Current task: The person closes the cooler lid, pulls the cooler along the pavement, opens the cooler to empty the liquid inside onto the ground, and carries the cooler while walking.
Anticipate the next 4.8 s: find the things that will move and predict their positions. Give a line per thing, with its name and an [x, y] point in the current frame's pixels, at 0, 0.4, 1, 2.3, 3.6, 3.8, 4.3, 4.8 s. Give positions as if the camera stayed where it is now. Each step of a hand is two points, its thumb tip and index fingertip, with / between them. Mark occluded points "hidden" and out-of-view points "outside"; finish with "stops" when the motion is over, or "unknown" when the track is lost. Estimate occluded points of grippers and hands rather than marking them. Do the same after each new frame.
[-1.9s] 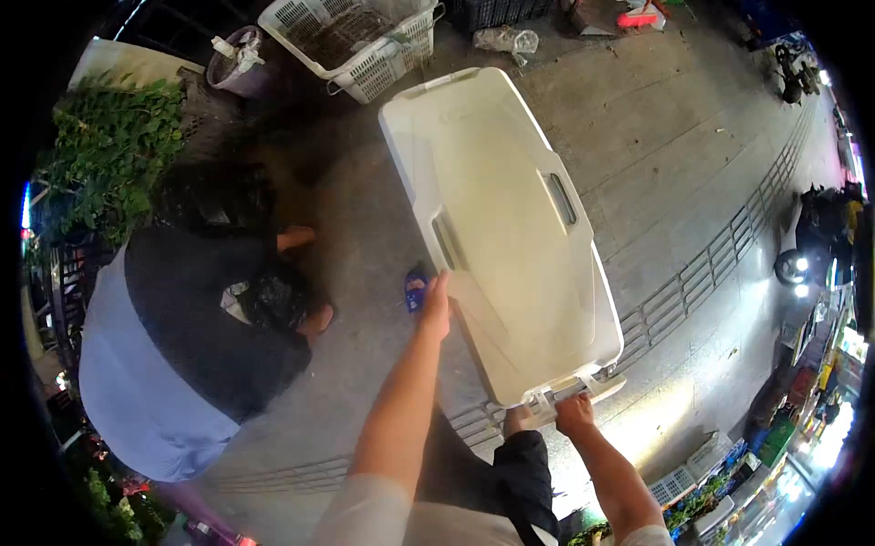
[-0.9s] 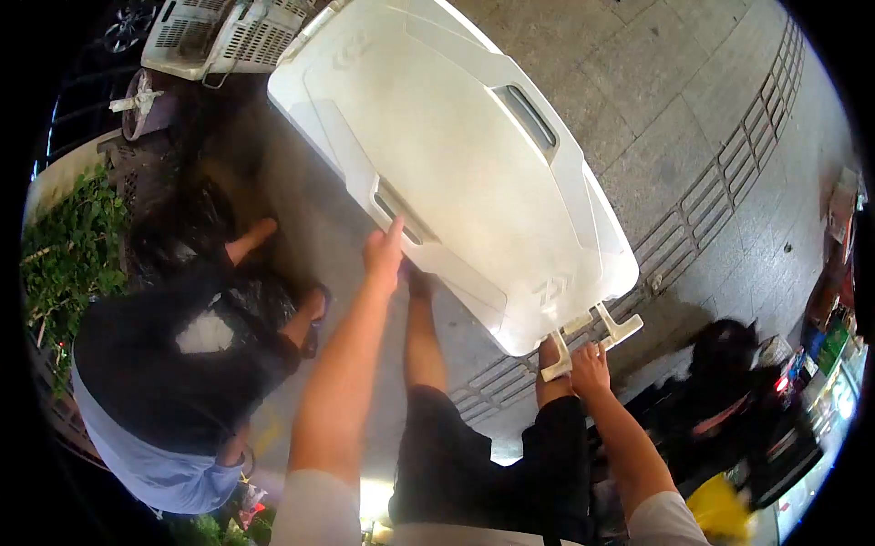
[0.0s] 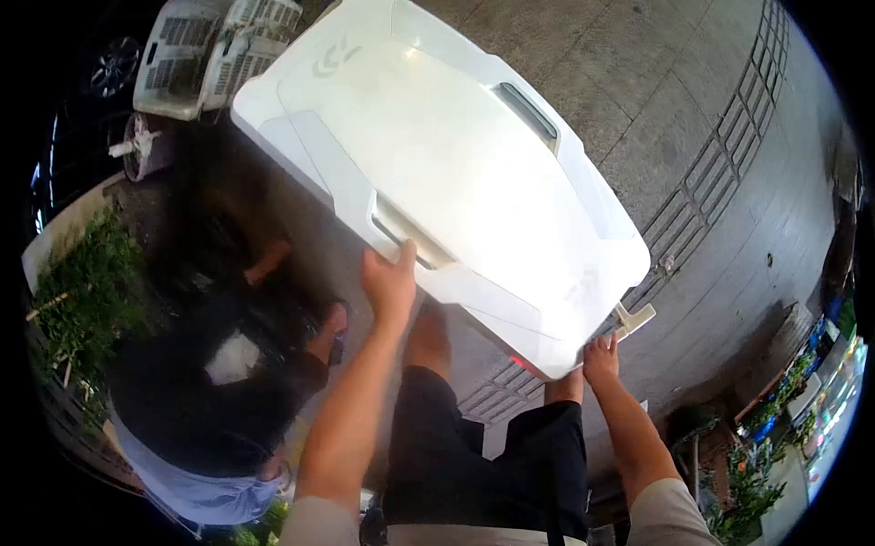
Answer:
white and red wheeled cooler: [444, 184] [466, 175] [515, 159] [514, 168] [586, 210] [562, 186] [540, 175] [525, 159]
left hand: [409, 241]/[393, 247] [558, 192]/[503, 195] [727, 66]/[694, 45] [772, 204]/[742, 85] [731, 183]/[750, 110] [739, 184]/[755, 109] [729, 171]/[756, 113] [735, 174]/[754, 113]
right hand: [587, 356]/[589, 344] [587, 336]/[589, 326] [583, 342]/[583, 338] [581, 339]/[583, 334] [614, 339]/[635, 318] [621, 322]/[633, 317] [613, 303]/[614, 293] [616, 304]/[607, 311]

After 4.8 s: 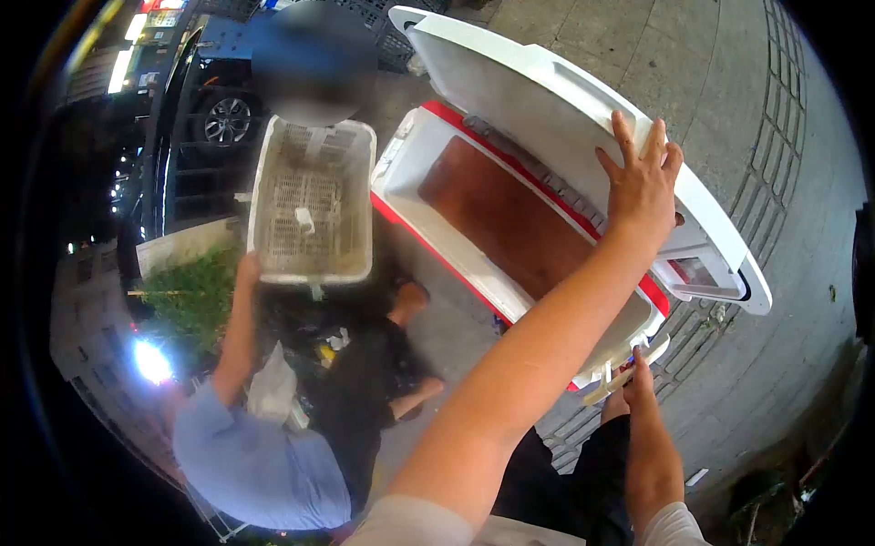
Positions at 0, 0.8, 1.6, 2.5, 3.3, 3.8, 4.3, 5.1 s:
white and red wheeled cooler: [530, 229] [461, 249] [413, 214] [319, 181] [195, 156] [178, 163] [173, 165] [183, 164]
left hand: [670, 206]/[672, 145] [499, 190]/[504, 140] [367, 166]/[364, 134] [274, 158]/[272, 136] [192, 133]/[178, 116] [191, 155]/[181, 136] [173, 144]/[167, 134] [180, 134]/[169, 128]
right hand: [637, 347]/[633, 355] [610, 371]/[606, 375] [599, 266]/[600, 276] [435, 188]/[442, 193] [197, 140]/[205, 144] [149, 144]/[157, 146] [146, 142]/[154, 146] [154, 140]/[163, 146]

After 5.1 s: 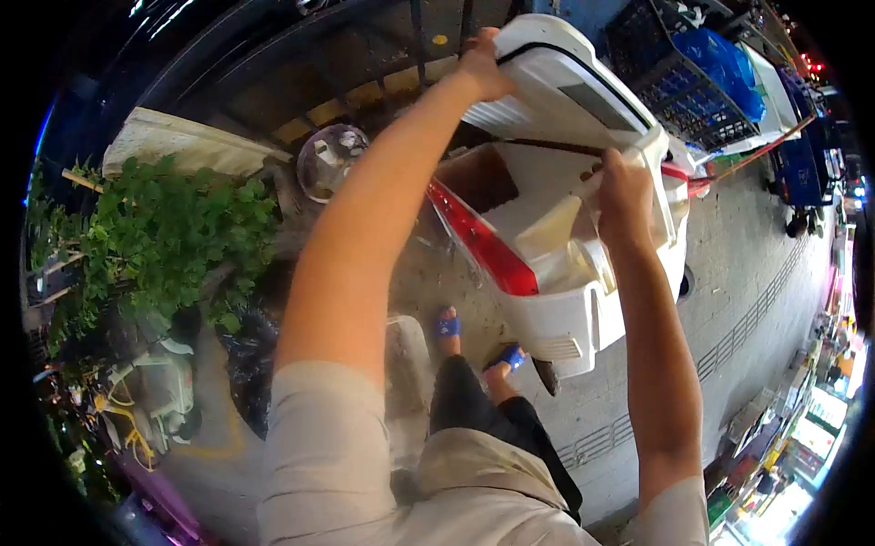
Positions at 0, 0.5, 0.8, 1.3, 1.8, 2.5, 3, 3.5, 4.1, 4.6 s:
white and red wheeled cooler: [561, 225] [553, 226] [525, 182] [488, 145] [474, 125] [468, 112] [460, 102] stops
left hand: [518, 93]/[496, 35] [497, 97]/[468, 39] [475, 74]/[448, 27] [437, 60]/[419, 21] [426, 51]/[409, 21] [413, 51]/[397, 20] [403, 49]/[389, 21] [401, 55]/[383, 29] [402, 59]/[385, 36] [397, 55]/[391, 51]
right hand: [609, 156]/[592, 172] [597, 125]/[584, 149] [563, 88]/[549, 112] [519, 44]/[513, 64] [500, 24]/[494, 43] [485, 7]/[486, 22] outside/[477, 11] outside/[471, 6] outside outside

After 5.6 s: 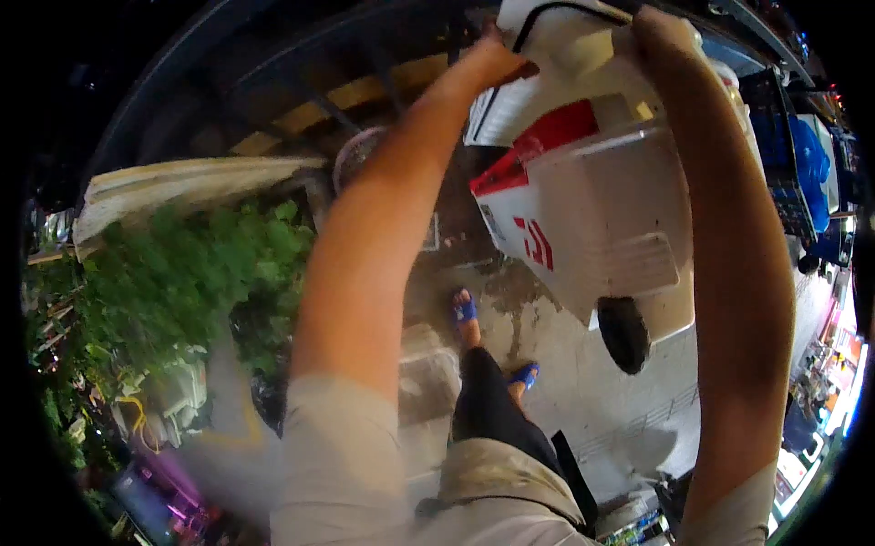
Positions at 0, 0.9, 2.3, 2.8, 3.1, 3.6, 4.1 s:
white and red wheeled cooler: [602, 184] [633, 253] [668, 331] [667, 356] [663, 355] [653, 390] [659, 414]
left hand: [525, 66]/[504, 39] [613, 153]/[592, 67] [627, 246]/[663, 201] [628, 291]/[672, 253] [616, 379]/[662, 361] [594, 412]/[623, 410] [589, 421]/[617, 417]
right hand: [635, 45]/[644, 37] [733, 187]/[718, 192] [738, 311]/[722, 312] [726, 355]/[717, 348] [727, 406]/[699, 405] [674, 435]/[673, 430] [659, 435]/[658, 434]

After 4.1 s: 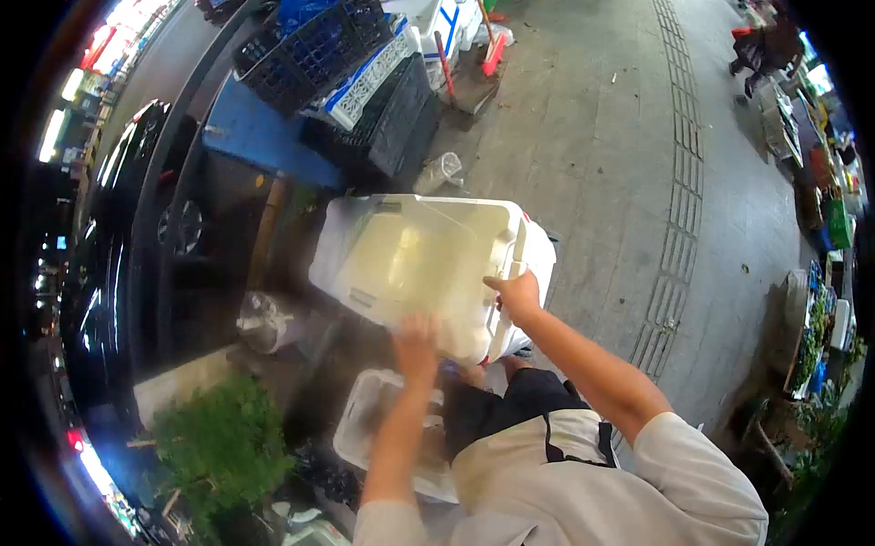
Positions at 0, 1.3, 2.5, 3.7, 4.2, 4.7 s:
white and red wheeled cooler: [431, 273] [502, 296] [610, 290] [753, 211] [776, 169] [778, 135]
left hand: [431, 341]/[433, 315] [627, 464]/[622, 462] [759, 269]/[758, 270] [776, 84]/[773, 83] [733, 36]/[726, 31] [757, 44]/[754, 43]
right hand: [488, 280]/[500, 279] [596, 298]/[596, 303] [643, 254]/[632, 241] [750, 195]/[740, 191] [773, 158]/[765, 157] [772, 126]/[766, 125]

